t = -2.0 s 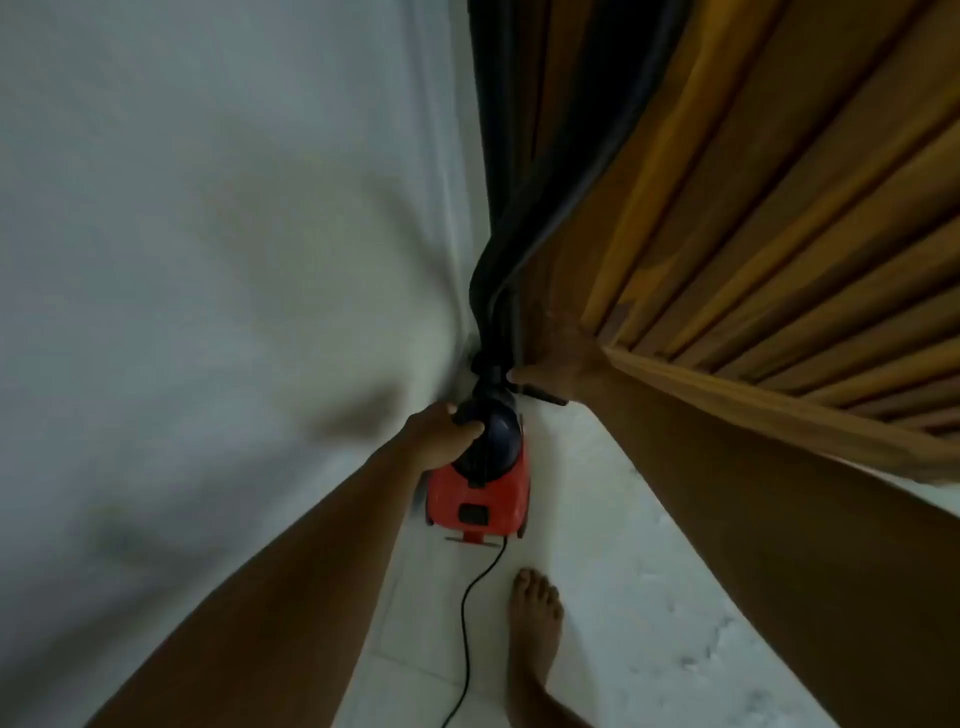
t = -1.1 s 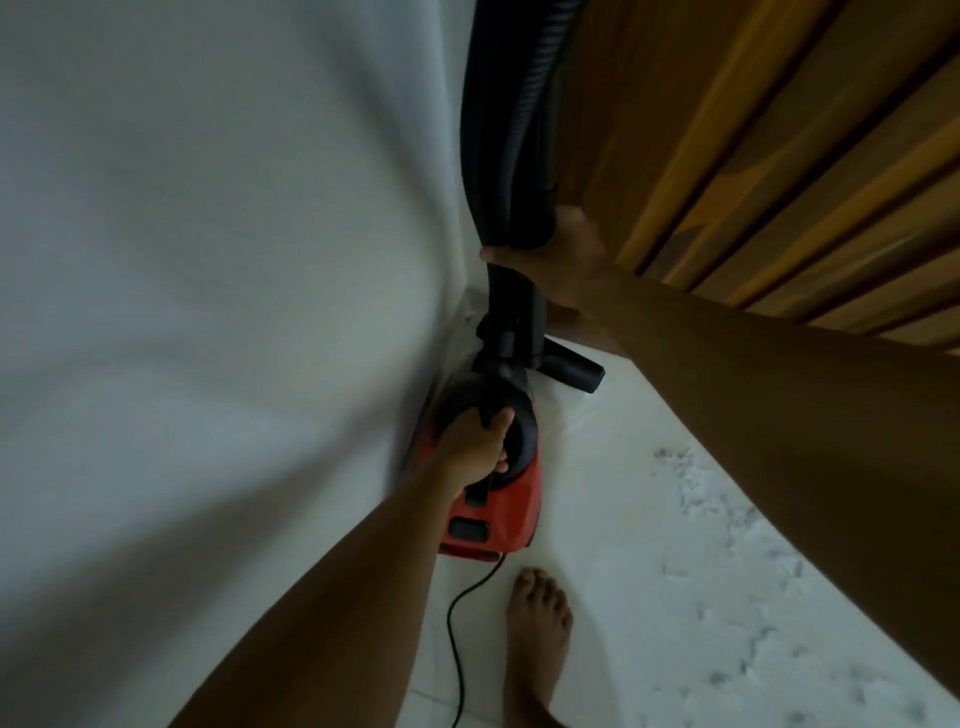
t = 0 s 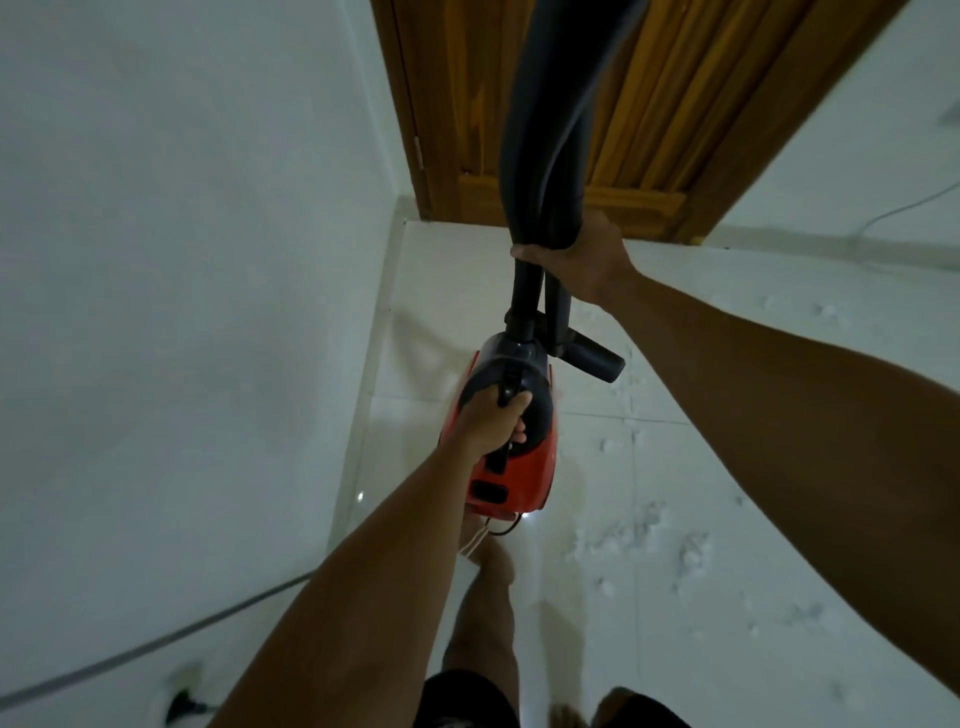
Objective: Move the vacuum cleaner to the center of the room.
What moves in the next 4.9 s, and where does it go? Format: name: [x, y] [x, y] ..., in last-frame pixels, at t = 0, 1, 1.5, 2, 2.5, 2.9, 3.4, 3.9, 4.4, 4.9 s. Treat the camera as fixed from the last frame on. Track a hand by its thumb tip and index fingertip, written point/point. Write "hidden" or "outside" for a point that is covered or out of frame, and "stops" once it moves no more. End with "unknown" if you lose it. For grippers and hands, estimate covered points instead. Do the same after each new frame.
red and black vacuum cleaner body: [502, 428] outside outside outside outside outside outside outside outside outside
black vacuum wand with hose and floor nozzle: [558, 225] outside outside outside outside outside outside outside outside outside
left hand: [526, 396]/[525, 418] outside outside outside outside outside outside outside outside outside
right hand: [517, 251]/[540, 231] outside outside outside outside outside outside outside outside outside

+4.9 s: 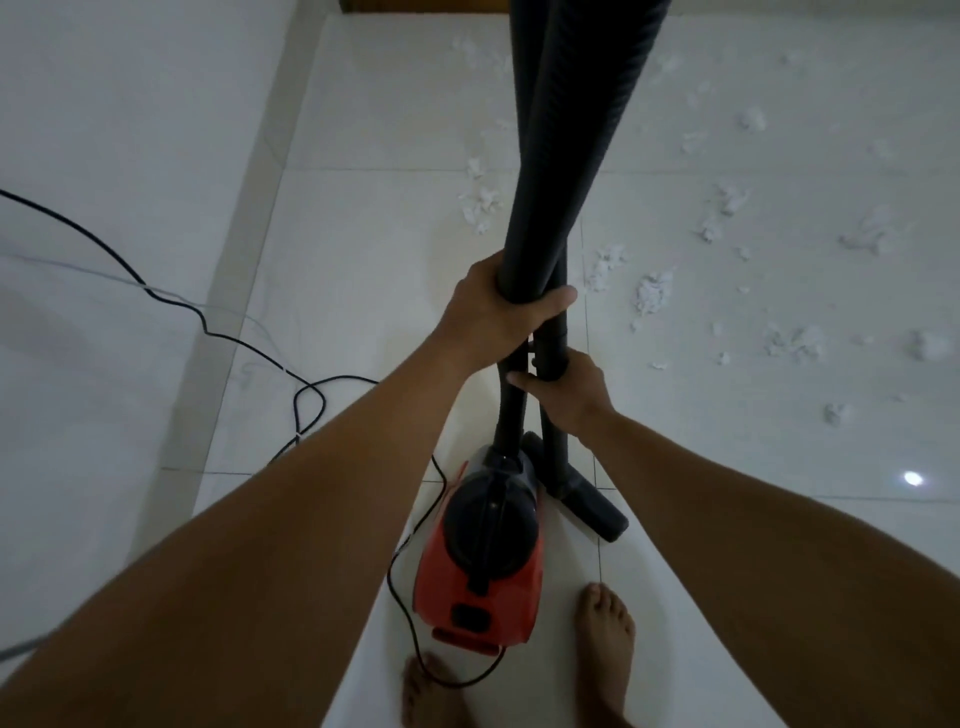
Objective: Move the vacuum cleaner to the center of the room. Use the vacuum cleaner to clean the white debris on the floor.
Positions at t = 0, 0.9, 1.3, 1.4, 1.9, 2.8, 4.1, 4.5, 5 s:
black vacuum wand with hose and floor nozzle: [546, 308] [549, 354] [543, 365] [543, 364] [539, 361] [547, 139] outside outside [791, 128]
left hand: [574, 292]/[549, 274] [479, 568]/[458, 464] [479, 632]/[460, 497] [479, 634]/[460, 499] [478, 627]/[457, 500] [579, 219]/[548, 193] outside outside/[682, 51] [733, 207]/[671, 191]
right hand: [513, 374]/[530, 359] [507, 376]/[534, 358] [503, 380]/[527, 363] [502, 378]/[528, 362] [501, 376]/[523, 360] [604, 75]/[614, 15] unknown

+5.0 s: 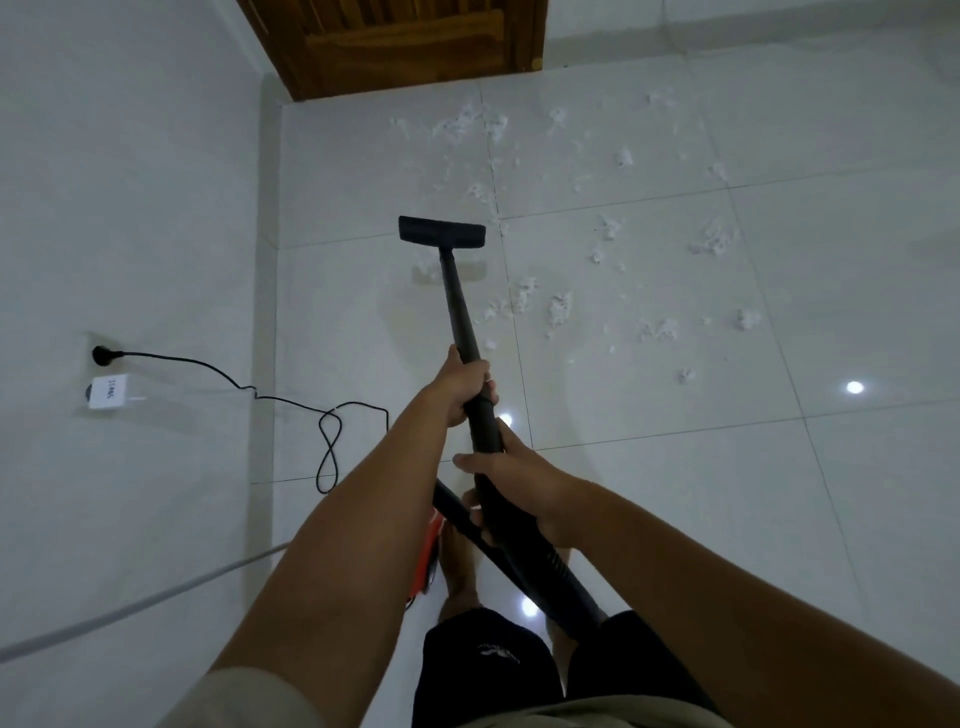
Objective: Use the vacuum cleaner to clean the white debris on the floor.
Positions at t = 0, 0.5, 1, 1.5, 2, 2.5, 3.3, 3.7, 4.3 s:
black vacuum wand with hose and floor nozzle: [474, 383] [442, 431] [469, 453] [477, 468] [458, 466] [442, 470] [494, 548] [506, 570] [508, 577]
left hand: [489, 374]/[479, 356] [465, 413]/[457, 404] [476, 422]/[466, 403] [483, 433]/[456, 410] [466, 443]/[446, 414] [454, 453]/[435, 416] [502, 524]/[480, 487] [515, 555]/[490, 520] [515, 560]/[493, 528]
right hand: [449, 460]/[466, 425] [414, 514]/[430, 470] [451, 511]/[463, 482] [465, 539]/[474, 499] [449, 528]/[455, 485] [425, 533]/[436, 495] [482, 619]/[493, 569] [508, 653]/[515, 604] [512, 657]/[523, 614]

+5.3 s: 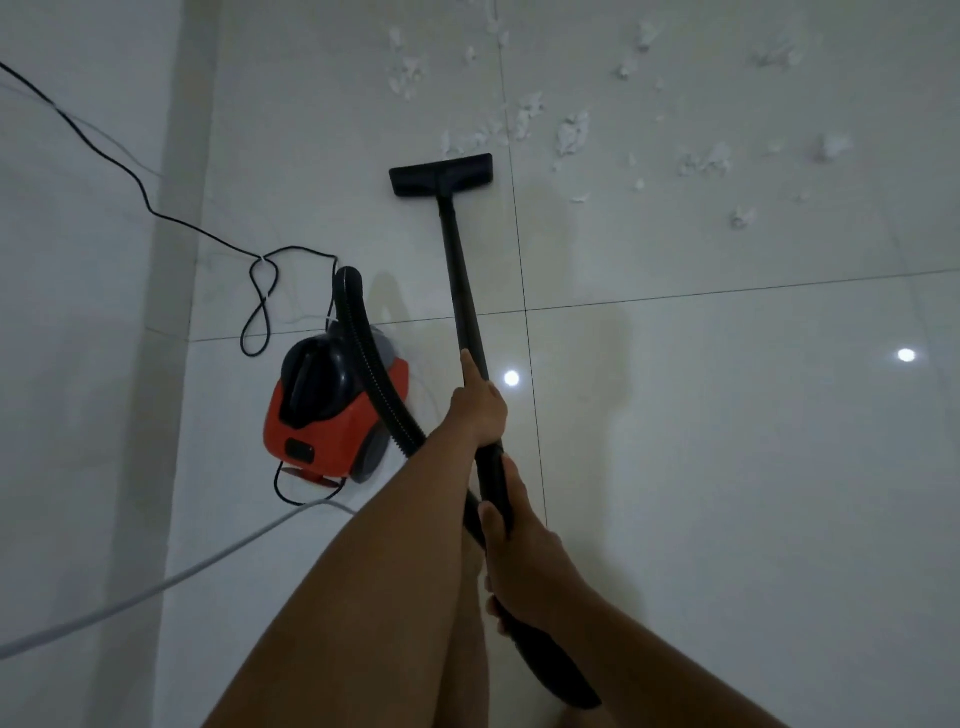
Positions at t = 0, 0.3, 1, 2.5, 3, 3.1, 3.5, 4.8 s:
black vacuum wand with hose and floor nozzle: [480, 402] [468, 363] [433, 264] [407, 148] [388, 117] [383, 110] [361, 77] [362, 62]
left hand: [492, 388]/[460, 348] [480, 350]/[448, 316] [447, 256]/[418, 224] [423, 155]/[394, 138] [406, 127]/[378, 115] [401, 119]/[373, 105] [379, 88]/[355, 75] [384, 77]/[360, 62]
right hand: [477, 498]/[502, 446] [462, 447]/[487, 401] [423, 319]/[451, 283] [390, 170]/[417, 147] [380, 131]/[405, 108] [373, 127]/[399, 103] [337, 88]/[366, 71] [337, 92]/[352, 30]

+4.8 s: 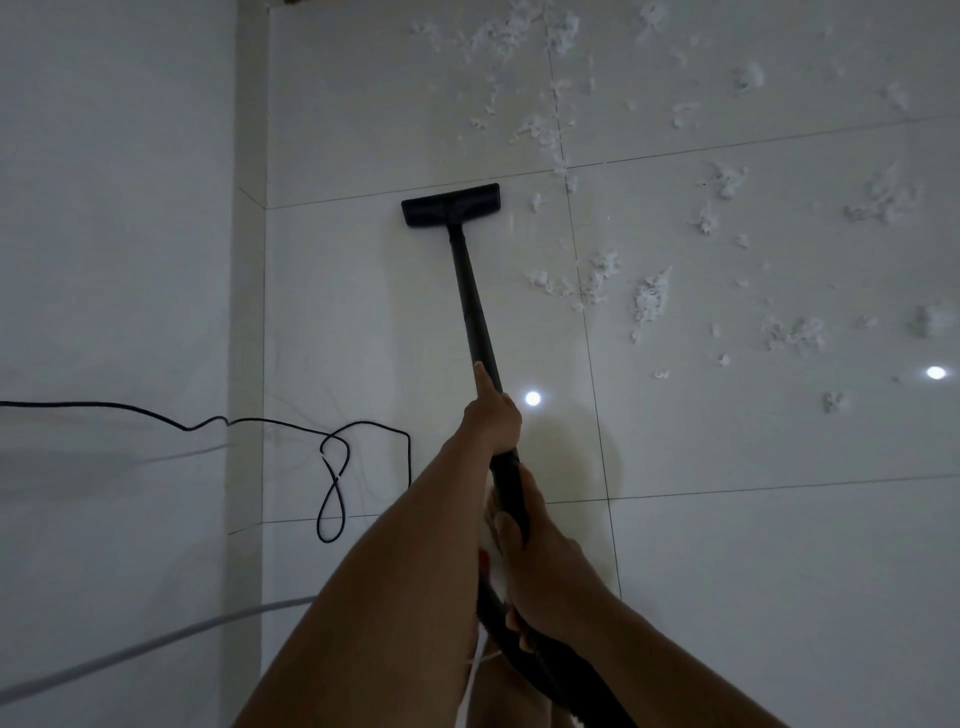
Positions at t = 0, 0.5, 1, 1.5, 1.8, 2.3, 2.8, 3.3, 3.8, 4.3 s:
black vacuum wand with hose and floor nozzle: [497, 417] [477, 338] [458, 279] [453, 213] [455, 173] [429, 151] [383, 100] [375, 86] [378, 85] [358, 31]
left hand: [507, 396]/[474, 360] [490, 323]/[459, 293] [472, 272]/[443, 243] [467, 212]/[438, 188] [468, 176]/[439, 154] [446, 159]/[419, 136] [402, 110]/[383, 89] [394, 98]/[376, 72] [397, 97]/[380, 76] [382, 51]/[368, 29]
right hand: [491, 509]/[510, 455] [474, 413]/[495, 365] [449, 339]/[474, 300] [450, 252]/[467, 224] [458, 204]/[473, 178] [416, 176]/[434, 152] [359, 121]/[385, 103] [353, 107]/[377, 91] [351, 105]/[373, 88] [323, 41]/[344, 21]

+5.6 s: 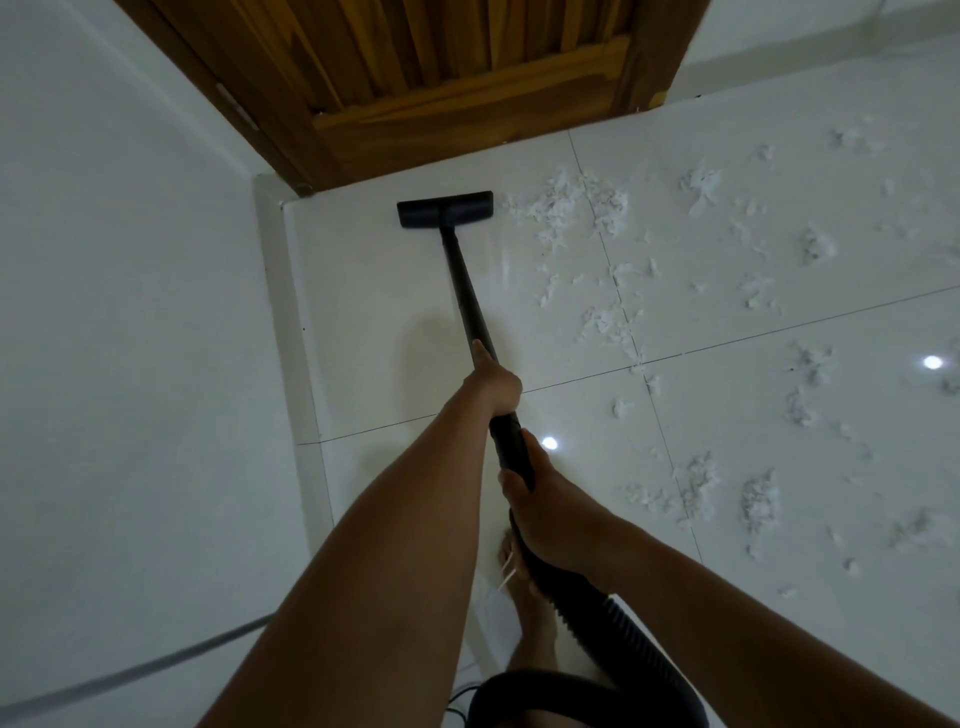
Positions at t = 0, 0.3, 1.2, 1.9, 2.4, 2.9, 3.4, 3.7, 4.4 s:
black vacuum wand with hose and floor nozzle: [497, 387] [485, 347] [518, 418] [510, 358] [563, 420] [608, 463] [578, 420] [561, 389] [550, 360]
left hand: [505, 385]/[471, 340] [493, 345]/[462, 303] [524, 407]/[485, 365] [517, 351]/[483, 314] [564, 412]/[523, 367] [605, 448]/[559, 401] [578, 409]/[537, 364] [562, 381]/[526, 339] [552, 354]/[516, 315]
right hand: [504, 461]/[513, 415] [492, 414]/[496, 375] [533, 500]/[536, 446] [527, 424]/[532, 383] [590, 506]/[587, 452] [658, 568]/[639, 512] [610, 508]/[604, 455] [589, 468]/[585, 420] [577, 441]/[568, 396]

